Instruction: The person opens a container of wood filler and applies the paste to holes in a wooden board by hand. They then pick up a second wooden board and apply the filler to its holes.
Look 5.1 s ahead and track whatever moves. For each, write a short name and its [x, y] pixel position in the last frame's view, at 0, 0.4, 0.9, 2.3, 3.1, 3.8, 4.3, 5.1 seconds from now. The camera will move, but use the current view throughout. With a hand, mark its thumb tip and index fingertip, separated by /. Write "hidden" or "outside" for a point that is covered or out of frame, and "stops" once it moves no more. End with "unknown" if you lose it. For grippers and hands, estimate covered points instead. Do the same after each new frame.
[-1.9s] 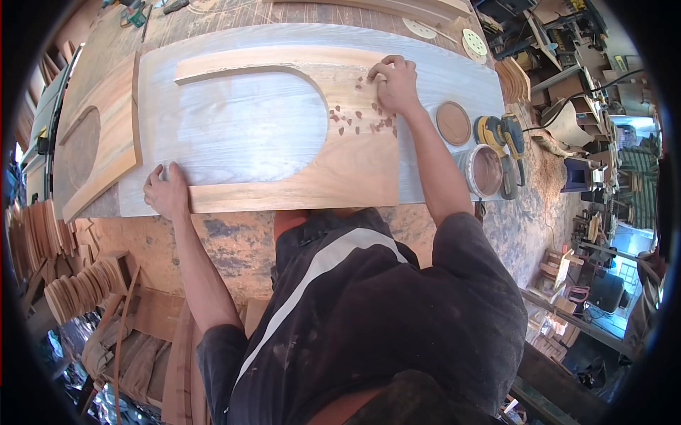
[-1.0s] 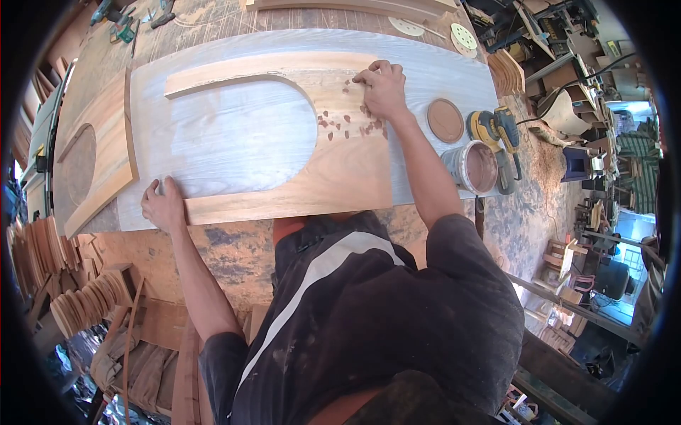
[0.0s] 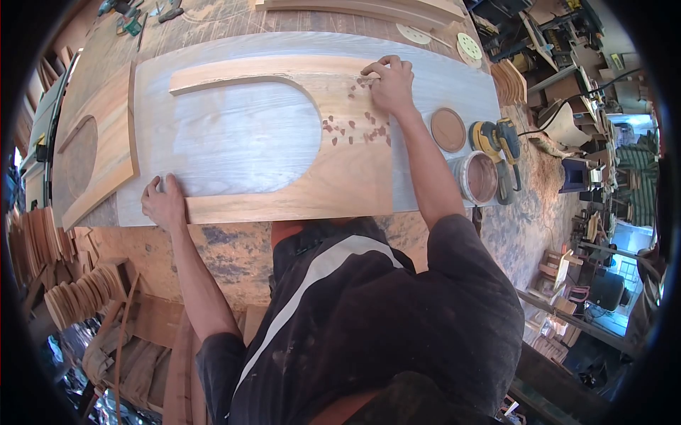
right hand: [375, 81]/[364, 75] [365, 83]/[355, 78] [366, 84]/[354, 81] [355, 94]/[341, 89] [358, 88]/[344, 80] [355, 91]/[342, 85] [348, 85]/[335, 79] [341, 85]/[334, 83]

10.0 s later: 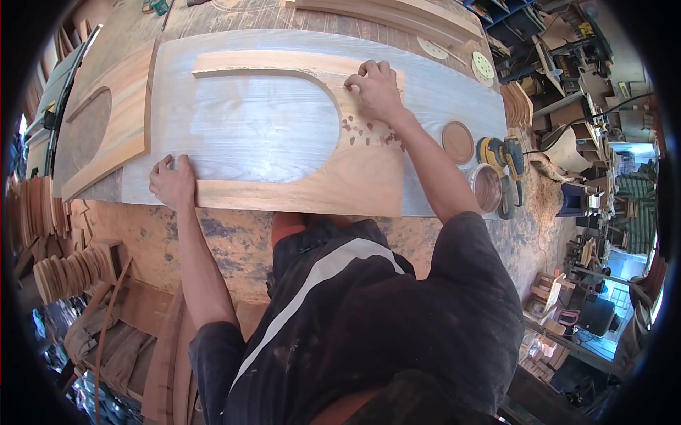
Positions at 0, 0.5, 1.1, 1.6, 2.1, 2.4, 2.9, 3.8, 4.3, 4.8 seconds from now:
right hand: [359, 90]/[349, 87] [357, 97]/[340, 89] [357, 87]/[342, 80] [351, 86]/[340, 81] [349, 81]/[342, 75] [351, 78]/[345, 73] [350, 91]/[334, 84] stops

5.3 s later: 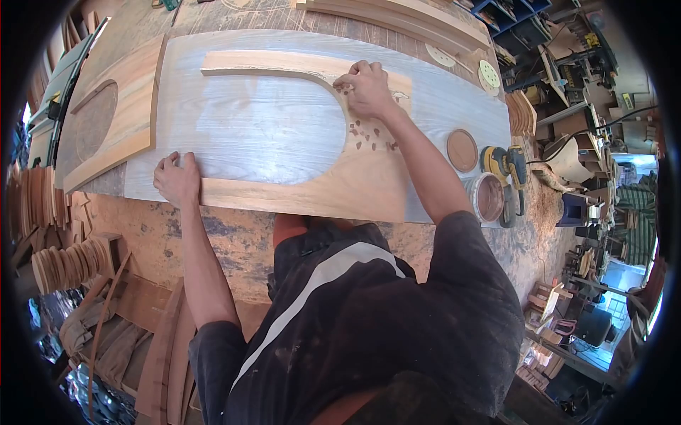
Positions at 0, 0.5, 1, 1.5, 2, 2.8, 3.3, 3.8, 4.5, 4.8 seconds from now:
right hand: [354, 91]/[336, 87] [351, 88]/[337, 84] [352, 88]/[337, 84] [350, 85]/[337, 77] [344, 83]/[339, 80] [345, 87]/[335, 82] [341, 85]/[329, 78] [346, 85]/[330, 75] [440, 94]/[431, 76] [479, 184]/[496, 176]

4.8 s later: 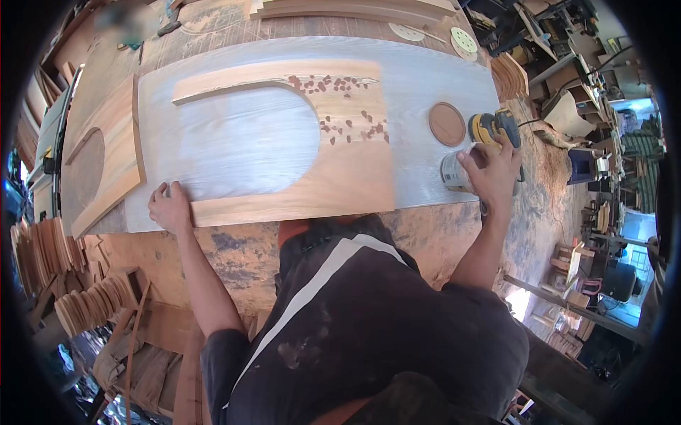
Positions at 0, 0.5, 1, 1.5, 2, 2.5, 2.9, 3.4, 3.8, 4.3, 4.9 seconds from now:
right hand: [464, 156]/[482, 145] [456, 188]/[477, 177] [467, 187]/[485, 174] [396, 100]/[383, 89] [391, 93]/[379, 87] [396, 93]/[382, 87] [397, 91]/[383, 83] [382, 86]/[371, 78] [385, 85]/[377, 76] [383, 83]/[376, 74] [398, 83]/[382, 76]

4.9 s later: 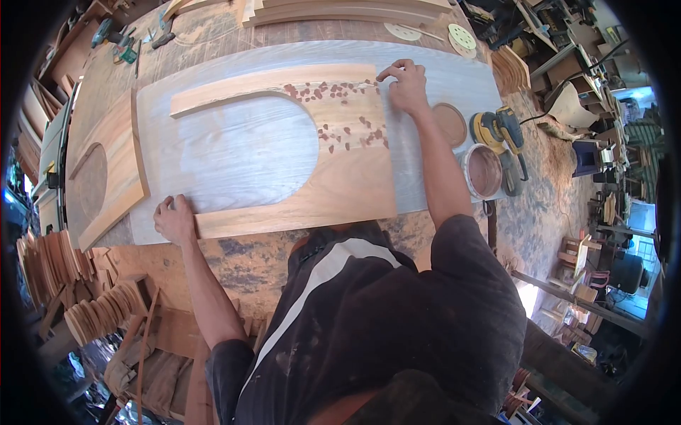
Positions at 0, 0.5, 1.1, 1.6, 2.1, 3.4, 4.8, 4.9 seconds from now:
U-shaped wooden board with filler spots: [345, 167] [345, 167] [345, 167] [339, 175] [333, 178] [350, 167] stops
left hand: [180, 197]/[170, 199] [180, 198]/[170, 200] [205, 216]/[199, 212] [207, 223]/[203, 218] stops
right hand: [396, 86]/[379, 80] [387, 88]/[372, 77] [401, 169]/[402, 148] [341, 163]/[340, 142] [291, 108]/[290, 93] [243, 119]/[251, 101] [260, 110]/[270, 87] [258, 113]/[268, 92]

